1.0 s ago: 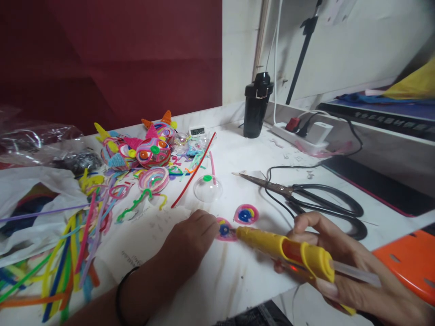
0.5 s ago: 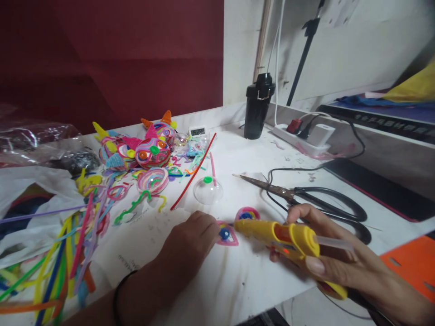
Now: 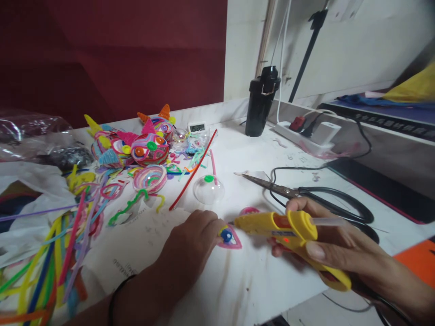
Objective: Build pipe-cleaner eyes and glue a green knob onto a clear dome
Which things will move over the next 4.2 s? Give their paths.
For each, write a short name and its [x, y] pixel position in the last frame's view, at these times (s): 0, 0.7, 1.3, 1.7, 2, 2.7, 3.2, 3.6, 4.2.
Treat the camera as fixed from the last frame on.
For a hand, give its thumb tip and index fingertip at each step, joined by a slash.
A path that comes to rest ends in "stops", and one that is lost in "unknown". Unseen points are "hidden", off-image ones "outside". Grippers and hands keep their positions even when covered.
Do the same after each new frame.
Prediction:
yellow hot glue gun: [287, 233] [279, 228] [277, 228] [278, 224] [279, 225] stops
right hand: [305, 249]/[286, 217] [296, 242]/[280, 218] [292, 238]/[275, 219] [293, 235]/[279, 213] [293, 239]/[279, 214] [294, 237]/[284, 214] [294, 238]/[282, 218] [292, 242]/[282, 217] [295, 242]/[284, 219]

